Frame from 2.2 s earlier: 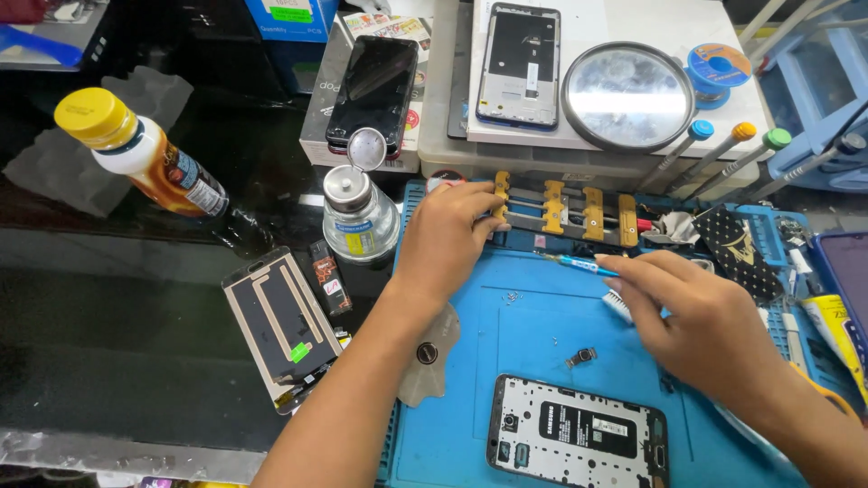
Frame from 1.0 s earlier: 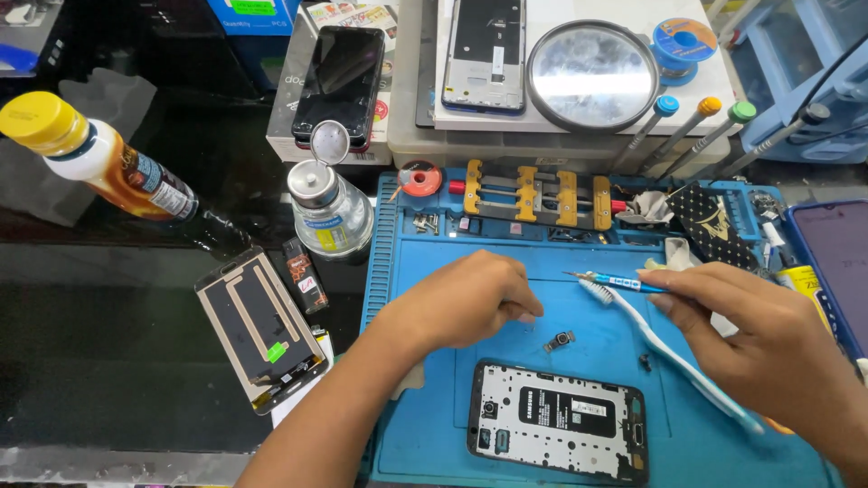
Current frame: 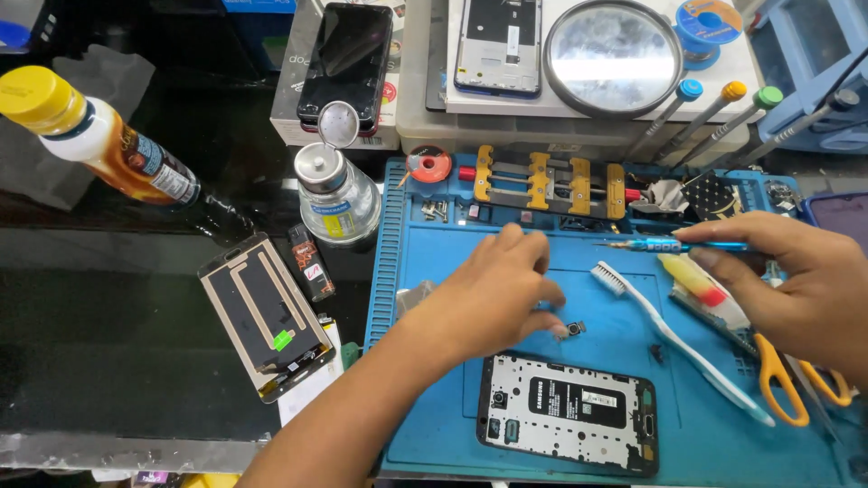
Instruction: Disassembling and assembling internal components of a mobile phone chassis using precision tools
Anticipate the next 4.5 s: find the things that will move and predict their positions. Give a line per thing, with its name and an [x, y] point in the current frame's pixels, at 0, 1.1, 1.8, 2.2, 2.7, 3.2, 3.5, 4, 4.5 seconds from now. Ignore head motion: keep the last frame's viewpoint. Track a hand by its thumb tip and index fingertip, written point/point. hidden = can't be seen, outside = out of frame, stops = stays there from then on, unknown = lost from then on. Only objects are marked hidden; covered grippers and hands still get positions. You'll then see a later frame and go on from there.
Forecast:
blue precision screwdriver: [671, 245] [672, 249] [658, 230] [594, 230] [609, 210] [521, 253] [531, 247] [598, 234] [571, 235]
left hand: [559, 334]/[555, 305] [561, 316]/[565, 196] [503, 201]/[492, 155] [479, 187]/[482, 179] [463, 197]/[480, 162] [471, 196]/[472, 170] [473, 198]/[473, 170] [494, 194]/[481, 164] [492, 193]/[482, 166]
right hand: [706, 258]/[684, 236] [708, 263]/[683, 234] [689, 251]/[669, 219] [609, 247]/[606, 221] [619, 236]/[624, 199] [533, 259]/[513, 223] [546, 255]/[532, 221] [611, 262]/[615, 225] [582, 255]/[578, 224]

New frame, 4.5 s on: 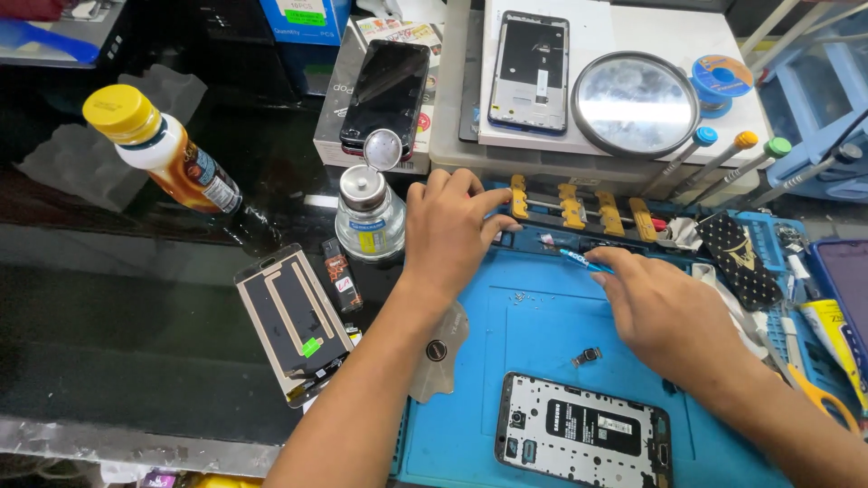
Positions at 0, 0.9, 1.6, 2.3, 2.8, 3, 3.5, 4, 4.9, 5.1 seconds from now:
blue precision screwdriver: [589, 264] [560, 256] [608, 253] [547, 246] [560, 249] [574, 254] [630, 263] [649, 295] [673, 275] [651, 269]
left hand: [515, 221]/[507, 195] [511, 220]/[505, 192] [504, 223]/[502, 194] [512, 213]/[500, 186] [502, 174]/[495, 170] [502, 177]/[499, 172] [510, 185]/[512, 184] [601, 298]/[596, 298] [571, 260]/[566, 262] [570, 256]/[549, 256]
right hand: [599, 284]/[596, 254] [584, 269]/[567, 247] [635, 268]/[619, 250] [570, 254]/[552, 238] [588, 255]/[567, 239] [604, 265]/[587, 249] [663, 274]/[639, 264] [697, 289]/[659, 298] [627, 293]/[673, 237] [603, 286]/[725, 207]

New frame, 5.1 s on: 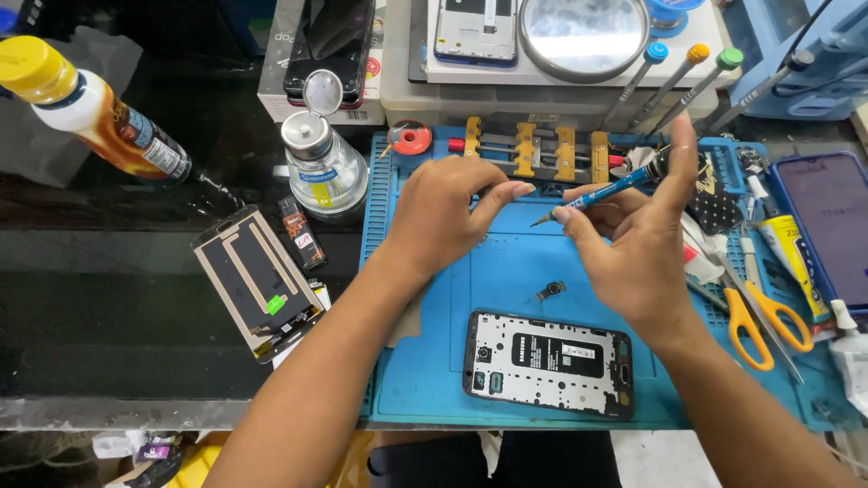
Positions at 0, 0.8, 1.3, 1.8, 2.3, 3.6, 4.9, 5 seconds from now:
blue precision screwdriver: [604, 192] [587, 255] [568, 264] [563, 263] [579, 279] [575, 278] [525, 291] [526, 289]
left hand: [525, 189]/[506, 192] [517, 181]/[503, 189] [516, 179]/[501, 191] [515, 179]/[500, 190] [517, 179]/[502, 191] [518, 180]/[503, 192] [506, 410]/[499, 311] [511, 410]/[499, 315]
right hand: [559, 216]/[672, 119] [544, 279]/[605, 195] [528, 284]/[581, 210] [523, 288]/[574, 211] [551, 303]/[602, 240] [540, 303]/[588, 240] [510, 322]/[507, 257] [511, 318]/[510, 255]

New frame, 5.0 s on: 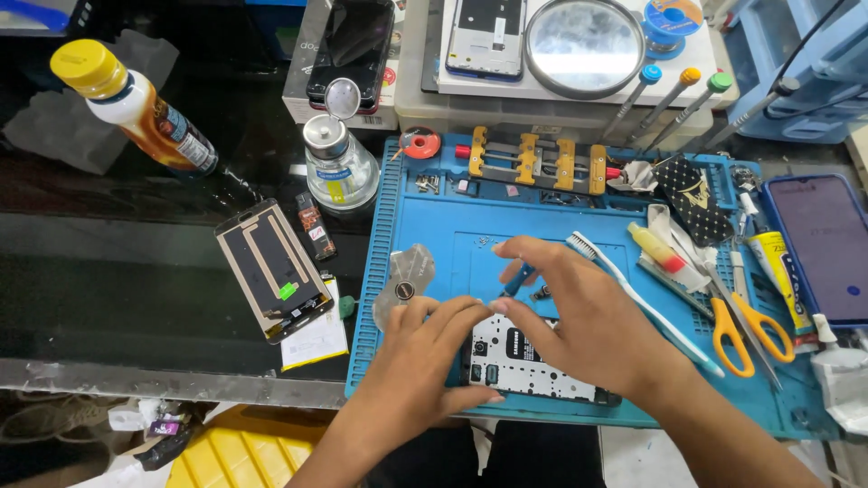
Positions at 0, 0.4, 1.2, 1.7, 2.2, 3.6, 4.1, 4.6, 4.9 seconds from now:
blue precision screwdriver: [515, 282] [519, 281] [514, 280] [513, 286] [512, 285] [569, 303] [564, 305] [565, 308] [542, 316]
left hand: [499, 396]/[491, 307] [494, 396]/[482, 299] [495, 396]/[458, 271] [497, 396]/[461, 271] [495, 396]/[463, 274] [499, 396]/[477, 291] stops
right hand: [501, 309]/[502, 249] [493, 307]/[515, 251] [504, 308]/[497, 252] [497, 316]/[500, 262] [496, 313]/[498, 262] [546, 325]/[590, 270] [540, 327]/[584, 277] [534, 330]/[581, 284] [512, 351]/[543, 287]

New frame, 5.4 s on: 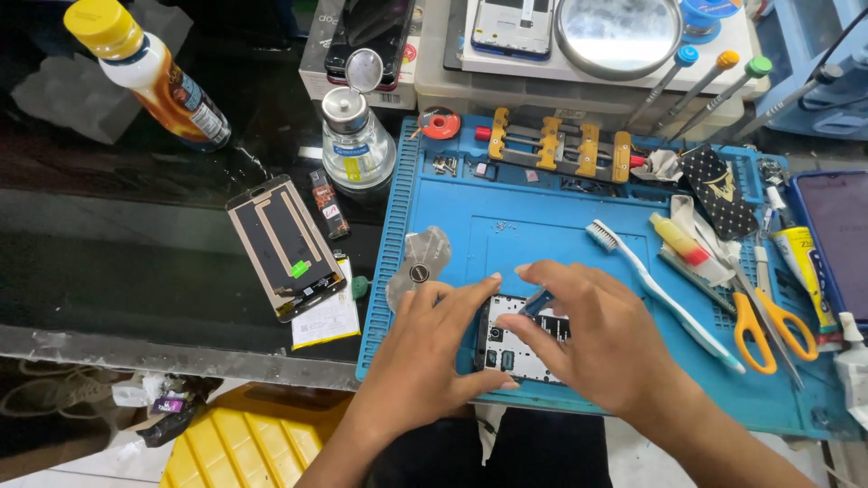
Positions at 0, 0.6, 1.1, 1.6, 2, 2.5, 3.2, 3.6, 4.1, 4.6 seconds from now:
blue precision screwdriver: [536, 305] [532, 301] [535, 304] [539, 301] [536, 304] [656, 179] [571, 200] [560, 261] [547, 271] [546, 254]
left hand: [512, 383]/[498, 278] [513, 384]/[498, 278] [512, 383]/[499, 278] [512, 382]/[499, 279] [513, 384]/[498, 278] [512, 386]/[495, 278] [512, 385]/[496, 278] [509, 388]/[492, 273] [510, 387]/[491, 273] [510, 390]/[476, 256]
right hand: [504, 329]/[532, 272] [516, 329]/[516, 273] [512, 332]/[532, 280] [518, 332]/[529, 271] [522, 332]/[524, 278] [603, 199]/[704, 111] [542, 218]/[592, 143] [527, 275]/[565, 207] [511, 282]/[555, 219] [511, 257]/[563, 208]

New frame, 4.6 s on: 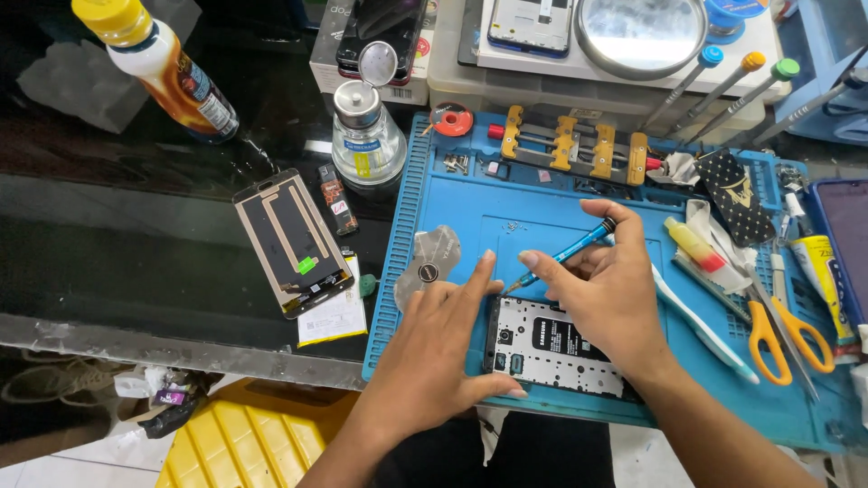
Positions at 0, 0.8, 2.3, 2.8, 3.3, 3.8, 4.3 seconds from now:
blue precision screwdriver: [562, 256] [564, 254] [530, 276] [519, 276] [517, 279] [522, 275] [524, 274]
left hand: [521, 394]/[490, 256] [520, 394]/[490, 256] [525, 393]/[473, 248] stops
right hand: [526, 258]/[580, 209] [528, 259]/[580, 211] [499, 300]/[533, 252] [504, 300]/[505, 237] [511, 304]/[503, 249] [504, 300]/[507, 246] [492, 304]/[510, 249]

